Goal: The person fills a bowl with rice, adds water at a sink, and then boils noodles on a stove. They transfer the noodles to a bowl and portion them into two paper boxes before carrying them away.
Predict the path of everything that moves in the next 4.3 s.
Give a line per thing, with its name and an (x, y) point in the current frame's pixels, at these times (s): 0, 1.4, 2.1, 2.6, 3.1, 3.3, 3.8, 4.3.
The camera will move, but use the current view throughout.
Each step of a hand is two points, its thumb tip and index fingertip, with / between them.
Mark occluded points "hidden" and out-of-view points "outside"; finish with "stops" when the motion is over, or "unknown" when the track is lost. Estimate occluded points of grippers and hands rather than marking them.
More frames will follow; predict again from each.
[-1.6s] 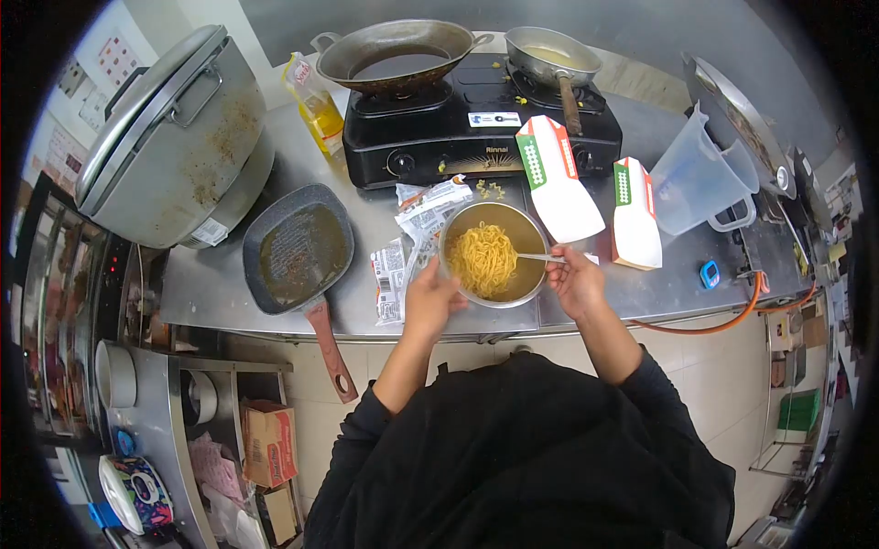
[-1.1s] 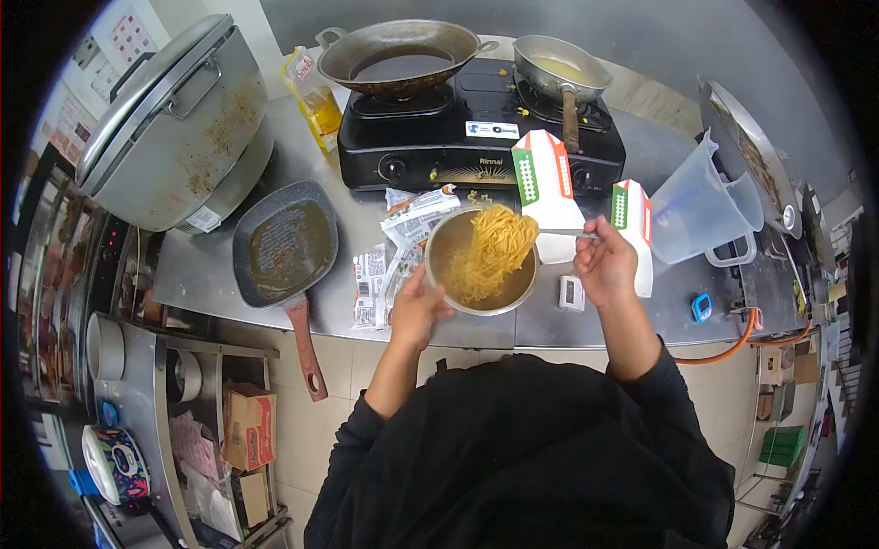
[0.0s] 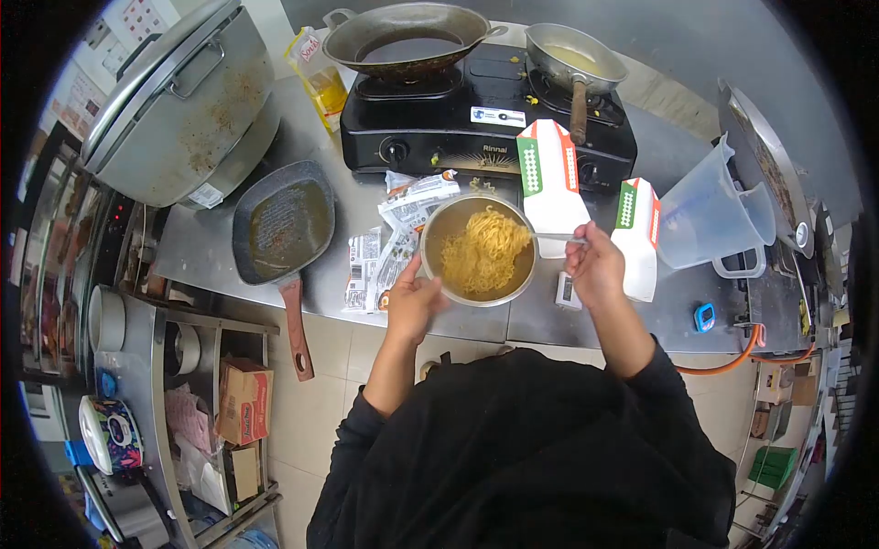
steel mixing bowl: (479, 250) (483, 250) (482, 250) (490, 248) (491, 245) stops
metal spoon: (549, 236) (599, 213) (525, 240) (527, 253) (553, 228) (578, 202) (621, 159) (598, 224)
cooked yellow noodles: (485, 251) (486, 253) (484, 257) (476, 257) (491, 246) (507, 233) (533, 212) (515, 242)
left hand: (438, 281)/(422, 255) (389, 302)/(380, 293) (447, 287)/(425, 265) (454, 284)/(435, 257) (453, 280)/(433, 254) (453, 281)/(433, 255) (454, 281)/(433, 255) (456, 273)/(437, 252)
right hand: (596, 223)/(580, 232) (616, 220)/(615, 219) (540, 248)/(538, 249) (569, 240)/(553, 250) (608, 215)/(590, 225) (637, 190)/(619, 201) (682, 154)/(669, 162) (621, 225)/(622, 221)

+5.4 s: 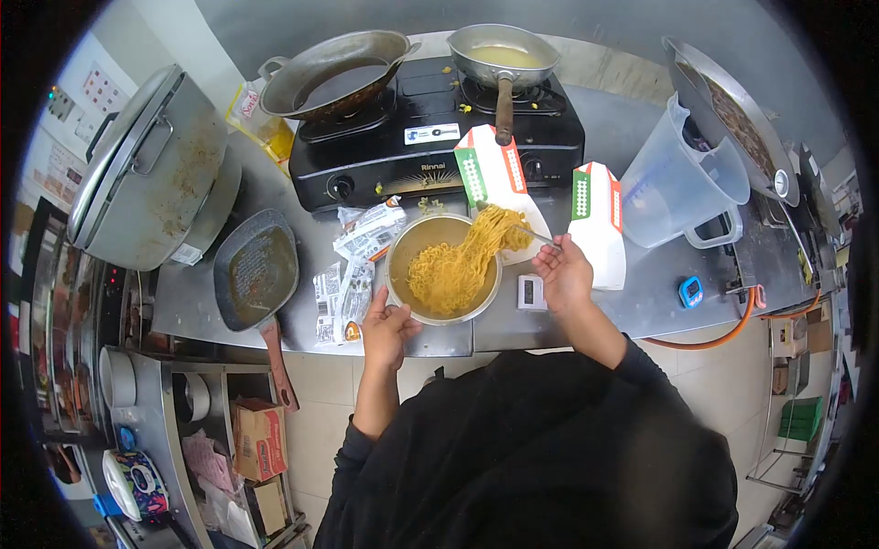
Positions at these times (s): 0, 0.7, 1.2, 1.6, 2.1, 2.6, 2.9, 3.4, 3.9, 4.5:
metal spoon: (537, 236) (538, 161) (529, 226) (552, 254) (530, 267) (536, 200) (561, 144) (569, 136) (529, 212) (529, 240)
cooked yellow noodles: (460, 266) (453, 268) (449, 275) (438, 287) stops
left hand: (407, 306)/(388, 287) (407, 306)/(389, 287) (404, 302)/(388, 283) (406, 305)/(390, 286) (393, 314)/(383, 294) (398, 314)/(382, 293) (405, 310)/(388, 290) (402, 309)/(385, 290) (390, 310)/(376, 290) (390, 311)/(376, 292)
right hand: (568, 237)/(555, 241) (613, 155)/(599, 165) (546, 228)/(549, 224) (573, 234)/(572, 244) (577, 262)/(566, 268) (597, 196)/(581, 203) (633, 133)/(617, 142) (634, 115)/(619, 127) (538, 228)/(539, 225) (547, 267)/(541, 260)

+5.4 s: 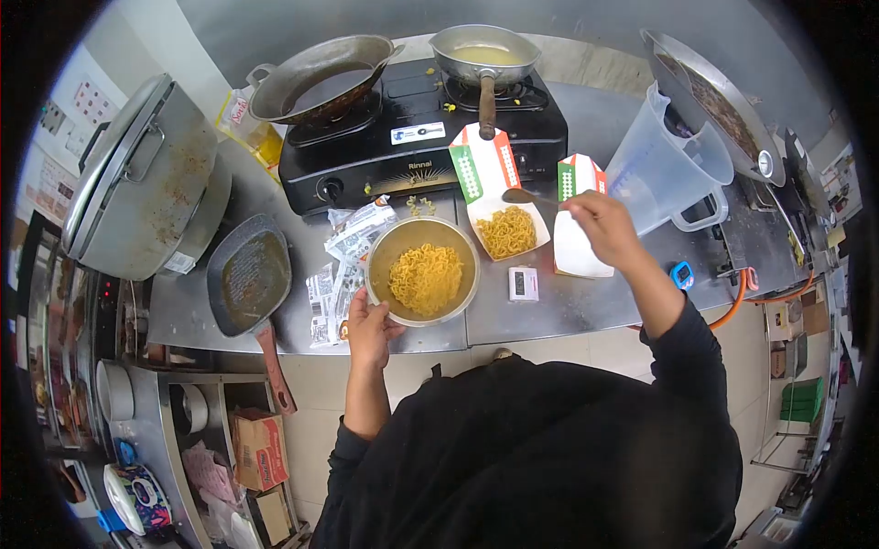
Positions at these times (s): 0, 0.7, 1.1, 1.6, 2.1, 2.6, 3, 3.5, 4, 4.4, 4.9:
steel mixing bowl: (423, 270) (445, 273) (446, 270) (444, 271) (439, 268) (440, 264) stops
metal spoon: (544, 200) (468, 263) (459, 272) (461, 273) (493, 235) (550, 171) (534, 233) (480, 251) (471, 253) (461, 265) (491, 231)
cooked yellow noodles: (424, 277) (434, 279) (438, 279) (436, 280) (439, 269) (446, 273) (446, 273) (447, 275) (447, 277) (443, 278) (447, 267)
left hand: (386, 302)/(373, 286) (406, 303)/(388, 280) (411, 301)/(392, 278) (413, 304)/(393, 281) (403, 297)/(385, 279) (404, 290)/(388, 271) (403, 285)/(387, 268) (410, 293)/(392, 275) (415, 293)/(396, 275) (417, 293)/(396, 273) (411, 289)/(395, 268)
right hand: (569, 213)/(564, 211) (513, 248)/(501, 255) (488, 273)/(484, 280) (514, 265)/(499, 274) (554, 229)/(538, 236) (619, 177)/(602, 183) (555, 233)/(556, 229) (492, 266)/(497, 260) (497, 250)/(492, 256) (499, 255)/(488, 262) (541, 223)/(528, 229)

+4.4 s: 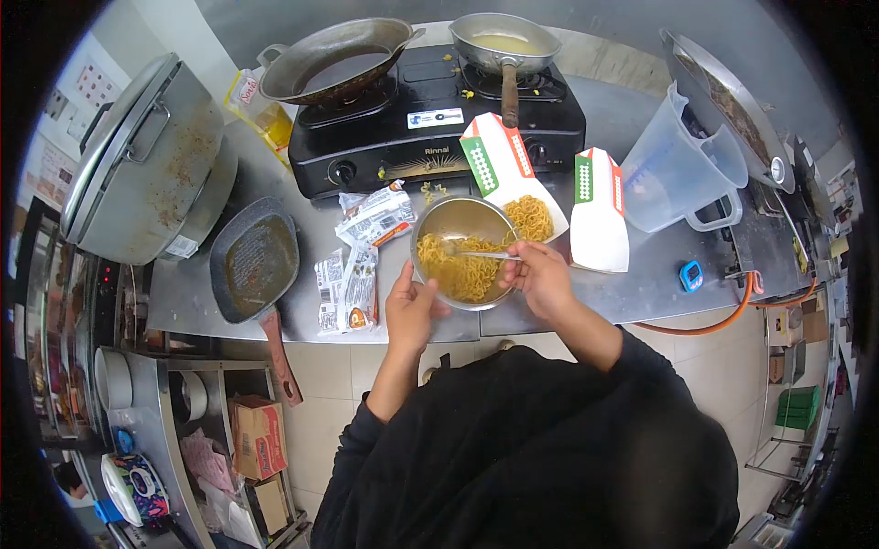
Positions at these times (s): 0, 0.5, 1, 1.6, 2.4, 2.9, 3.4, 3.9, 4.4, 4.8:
metal spoon: (481, 254) (514, 220) (554, 208) (510, 262) (516, 232) (511, 226) (521, 231) (514, 233) (541, 221) (509, 233)
cooked yellow noodles: (459, 266) (464, 255) (461, 261) (462, 261) (469, 260) (470, 258) (478, 261) stops
left hand: (434, 281)/(411, 260) (427, 277)/(410, 255) (424, 276)/(404, 257) (430, 277)/(409, 258) (439, 277)/(414, 258) (439, 269)/(418, 253) (441, 271)/(413, 254) (451, 269)/(420, 251) stops
right hand: (520, 245)/(508, 252) (565, 215)/(552, 220) (587, 221)/(582, 221) (538, 287)/(537, 280) (537, 275)/(533, 256) (516, 255)/(519, 249) (552, 260)/(554, 253) (540, 262)/(540, 252) (565, 259)/(566, 249) (534, 266)/(535, 258)

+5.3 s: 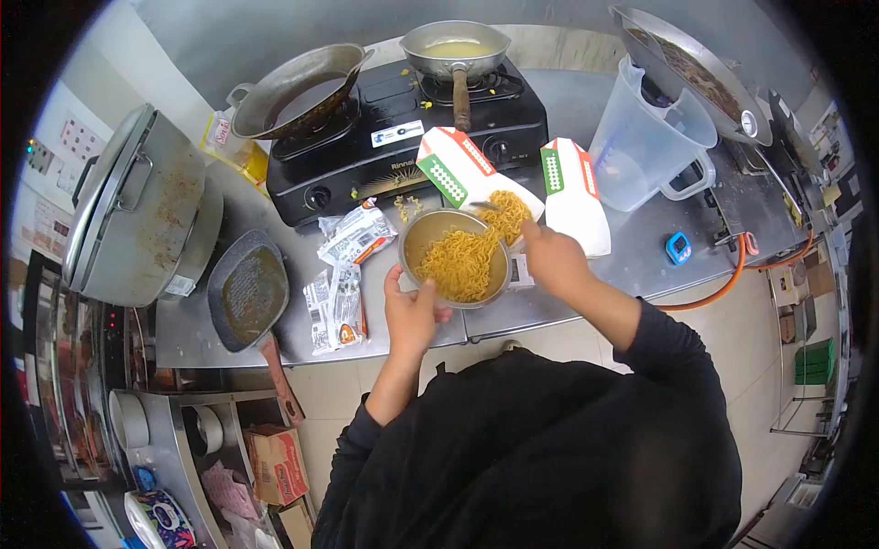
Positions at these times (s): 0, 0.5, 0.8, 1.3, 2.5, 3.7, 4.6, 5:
steel mixing bowl: (453, 258) (455, 257) (451, 256) (455, 256) (453, 256) (440, 274) (457, 264) (458, 268)
metal spoon: (505, 213) (495, 236) (499, 248) (496, 224) (509, 231) (540, 199) (492, 269) (489, 266)
cooked yellow noodles: (459, 262) (461, 263) (456, 261) (460, 259) (455, 261) (449, 271) (451, 280) (446, 282)
left hand: (431, 281)/(403, 268) (434, 282)/(404, 270) (426, 281)/(398, 272) (429, 282)/(402, 275) (424, 281)/(397, 269) (394, 296)/(389, 292) (416, 289)/(411, 292) (421, 293)/(416, 292)
right hand: (528, 250)/(528, 240) (528, 263)/(526, 253) (538, 275)/(535, 264) (526, 256)/(525, 244) (526, 248)/(525, 237) (567, 227)/(565, 220) (514, 249)/(504, 259) (532, 249)/(516, 255)

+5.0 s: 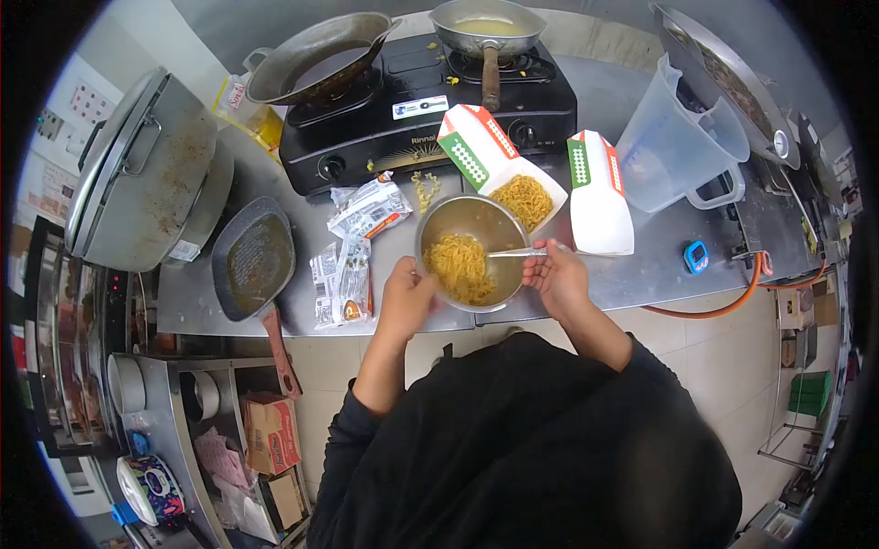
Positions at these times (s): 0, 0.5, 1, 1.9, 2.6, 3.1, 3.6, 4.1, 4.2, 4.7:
steel mixing bowl: (474, 253) (519, 221) (574, 186) (573, 158) (623, 142) (653, 140) (636, 159) (634, 156) (634, 157) (625, 153)
metal spoon: (505, 254) (566, 213) (594, 217) (646, 218) (659, 206) (660, 202) (662, 232) (651, 211) (643, 215) (660, 234)
cooked yellow noodles: (460, 266) (509, 229) (553, 200) (581, 186) (623, 165) (645, 161) (632, 183) (637, 178) (635, 177) (624, 184)
left hand: (433, 276)/(428, 275) (467, 233)/(462, 227) (531, 189)/(526, 186) (539, 169)/(530, 165) (587, 150)/(579, 137) (607, 133)/(599, 120) (593, 152)/(588, 138) (589, 157)/(582, 145) (587, 156)/(580, 145) (581, 153)/(572, 143)
right hand: (553, 241)/(535, 246) (621, 206)/(604, 207) (636, 212)/(620, 215) (678, 231)/(668, 229) (673, 254)/(676, 242) (676, 258)/(678, 246) (680, 273)/(680, 263) (672, 264)/(672, 252) (664, 265)/(664, 253) (681, 278)/(681, 268)

